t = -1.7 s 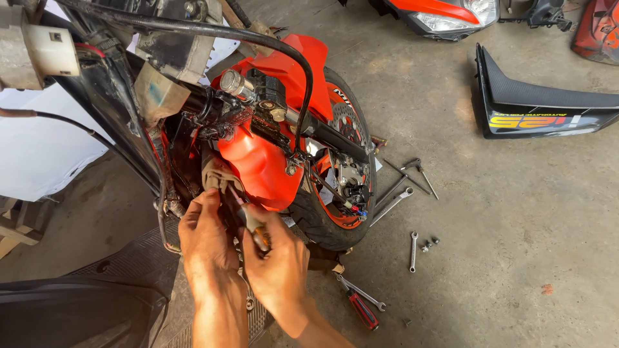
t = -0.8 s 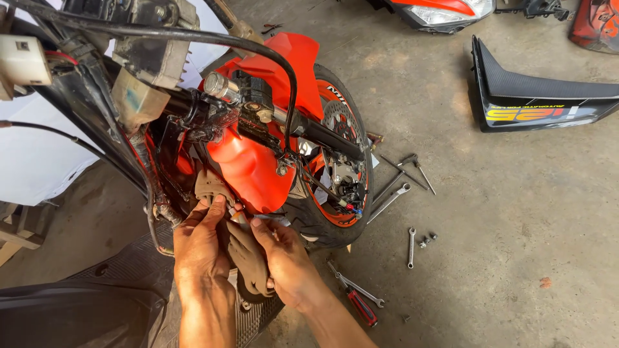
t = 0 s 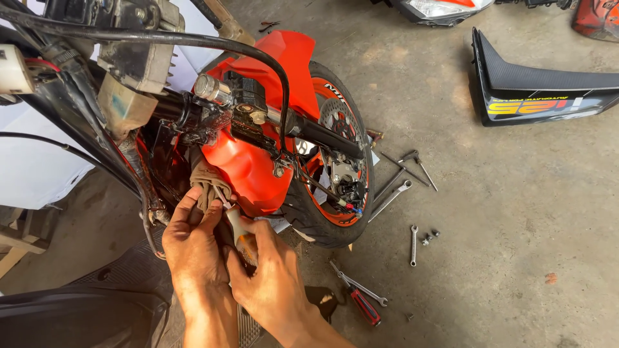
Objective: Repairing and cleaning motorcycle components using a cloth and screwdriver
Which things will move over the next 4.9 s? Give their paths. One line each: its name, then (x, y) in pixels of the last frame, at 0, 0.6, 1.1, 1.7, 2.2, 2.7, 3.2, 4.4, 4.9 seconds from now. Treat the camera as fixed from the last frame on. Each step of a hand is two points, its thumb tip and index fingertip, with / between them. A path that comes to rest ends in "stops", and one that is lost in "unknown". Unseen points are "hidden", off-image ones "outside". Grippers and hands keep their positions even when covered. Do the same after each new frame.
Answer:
brown cleaning cloth: (213, 191) (206, 189) (207, 183) (213, 186) (205, 189) (206, 184) (207, 191) (210, 226) (209, 220)
screwdriver with gray and orange handle: (238, 226) (239, 231) (237, 219) (234, 230) (217, 215) (226, 221) (241, 249) (254, 245) (257, 249)
left hand: (213, 206)/(201, 190) (214, 197)/(199, 182) (222, 192)/(207, 176) (226, 203)/(203, 181) (224, 213)/(194, 194) (221, 206)/(196, 188) (213, 194)/(210, 185) (178, 194)/(201, 183) (158, 199)/(195, 189)
right hand: (234, 257)/(241, 228) (235, 239)/(239, 221) (241, 234)/(239, 216) (236, 252)/(237, 224) (217, 275)/(226, 231) (207, 260)/(225, 222) (233, 272)/(245, 245) (265, 262)/(278, 252) (248, 267)/(258, 227)

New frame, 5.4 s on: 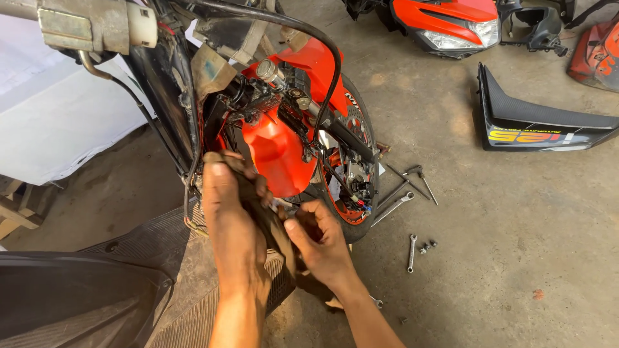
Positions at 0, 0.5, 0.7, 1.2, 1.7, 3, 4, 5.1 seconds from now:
brown cleaning cloth: (267, 222) (244, 200) (245, 199) (273, 221) (246, 180) (269, 224) (237, 163) (239, 145)
screwdriver with gray and orange handle: (286, 213) (279, 234) (282, 222) (288, 231) (275, 226) (277, 219) (247, 164) (264, 194)
left hand: (220, 162)/(242, 168) (218, 169)/(239, 172) (208, 167)/(235, 172) (224, 171)/(249, 160) (219, 182)/(227, 175) (234, 177)/(255, 174) (235, 186)/(238, 167) (257, 164)/(246, 149)
right hand: (290, 227)/(295, 219) (292, 221)/(282, 246) (275, 236)/(290, 211) (292, 231)/(275, 229) (277, 248)/(270, 209) (286, 230)/(270, 214) (244, 200)/(239, 182) (266, 210)/(255, 172)

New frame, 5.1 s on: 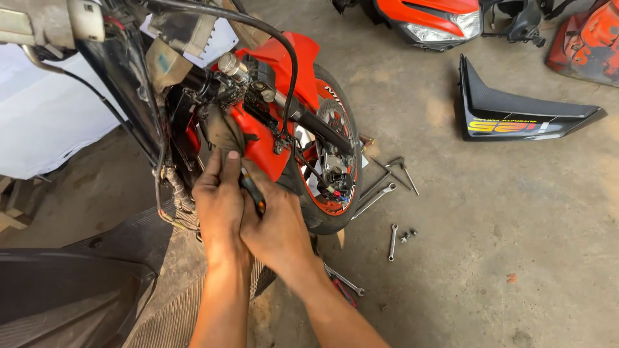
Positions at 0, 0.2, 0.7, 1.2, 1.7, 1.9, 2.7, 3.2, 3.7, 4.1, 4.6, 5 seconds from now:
brown cleaning cloth: (222, 135) (214, 132) (202, 139) (196, 133) (201, 134) (202, 140) (202, 136) (203, 133) (203, 136) (228, 123) (215, 145) (215, 155)
screwdriver with gray and orange handle: (249, 185) (243, 174) (217, 174) (209, 167) (216, 165) (222, 165) (224, 159) (226, 161) (224, 163) (248, 163) (224, 178) (224, 180)
left hand: (242, 154)/(231, 140) (234, 147)/(217, 136) (212, 160)/(193, 146) (195, 162)/(191, 142) (201, 163)/(202, 143) (213, 167)/(211, 145) (223, 166)/(208, 142) (213, 165)/(206, 140) (215, 162)/(206, 140) (230, 165)/(222, 131) (222, 190)/(213, 162) (222, 193)/(213, 166)
right hand: (250, 201)/(239, 163) (239, 184)/(231, 155) (221, 177)/(220, 155) (221, 186)/(221, 164) (219, 174)/(219, 156) (230, 176)/(226, 158) (235, 173)/(229, 153) (241, 177)/(235, 158) (231, 170)/(226, 152) (251, 176)/(247, 151) (222, 206)/(228, 176) (231, 201)/(223, 178)

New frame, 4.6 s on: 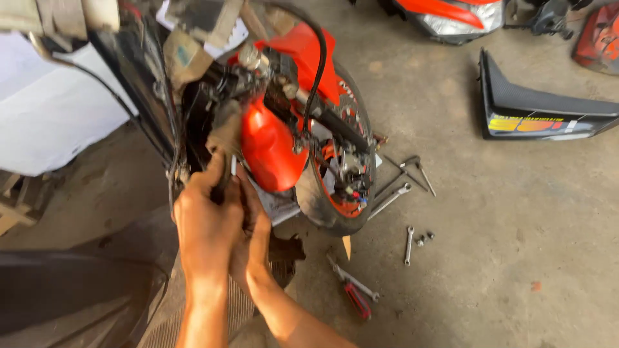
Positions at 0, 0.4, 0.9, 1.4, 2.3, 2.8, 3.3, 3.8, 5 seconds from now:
brown cleaning cloth: (225, 140) (225, 150) (225, 151) (226, 150) (247, 185) (242, 207) (244, 200) (234, 127) (243, 130)
screwdriver with gray and orange handle: (234, 174) (233, 176) (235, 178) (245, 176) (255, 195) (245, 181) (237, 178) hidden hidden
left hand: (232, 186)/(223, 157) (232, 189)/(223, 161) (231, 191)/(227, 164) (240, 186)/(234, 129) (212, 131)/(240, 139) (212, 122)/(233, 148) (250, 129)/(247, 113) (245, 144)/(242, 125) (256, 155)/(235, 116)
right hand: (231, 203)/(238, 173) (240, 198)/(233, 173) (223, 216)/(236, 177) (243, 196)/(243, 179) (247, 223)/(243, 180) (239, 200)/(242, 165) (233, 178)/(234, 157) (229, 186)/(223, 163) (233, 187)/(230, 173)

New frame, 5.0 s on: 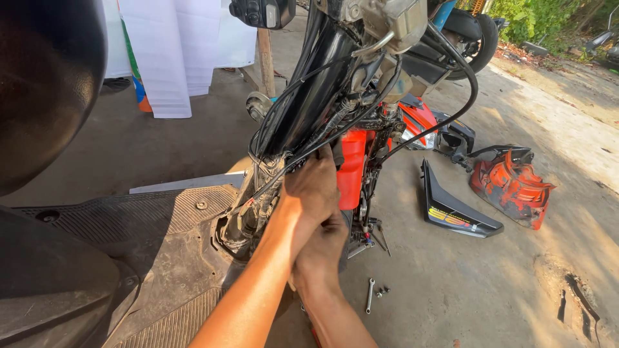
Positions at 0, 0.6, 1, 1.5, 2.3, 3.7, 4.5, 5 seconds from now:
brown cleaning cloth: (335, 159) (341, 231) (342, 228) (340, 148) (339, 147) (339, 153) (343, 250) (337, 252)
left hand: (327, 184)/(317, 143) (325, 177)/(321, 136) (329, 170)/(327, 135) (327, 182)/(330, 140) (332, 139)/(348, 152) (338, 182)/(327, 136) (344, 163)/(337, 138) (342, 166)/(342, 147)
right hand: (315, 207)/(312, 192) (321, 209)/(316, 202) (329, 207)/(321, 203) (329, 207)/(322, 204) (336, 192)/(325, 189) (341, 204)/(333, 203) (359, 220)/(356, 189) (353, 216)/(349, 195)

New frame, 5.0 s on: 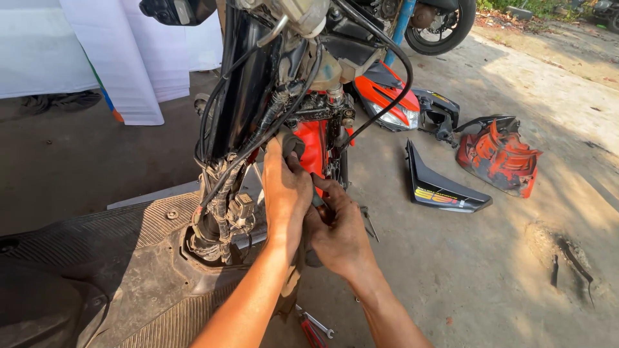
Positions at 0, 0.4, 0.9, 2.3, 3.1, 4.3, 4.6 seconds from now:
brown cleaning cloth: (295, 246) (286, 245) (277, 231) (294, 228) (342, 197) (323, 185) (329, 188)
screwdriver with gray and orange handle: (317, 201) (299, 195) (294, 200) (304, 183) (358, 195) (340, 183) (351, 177)
left hand: (293, 156)/(291, 137) (273, 149)/(287, 149) (276, 167)/(284, 154) (285, 145)/(278, 130) (294, 129)/(308, 120) (281, 117)/(290, 116) (317, 111)/(322, 108)
right hand: (306, 208)/(302, 186) (288, 204)/(286, 186) (281, 218)/(285, 186) (302, 196)/(301, 172) (360, 196)/(343, 196) (328, 191)/(342, 169) (340, 186)/(351, 205)

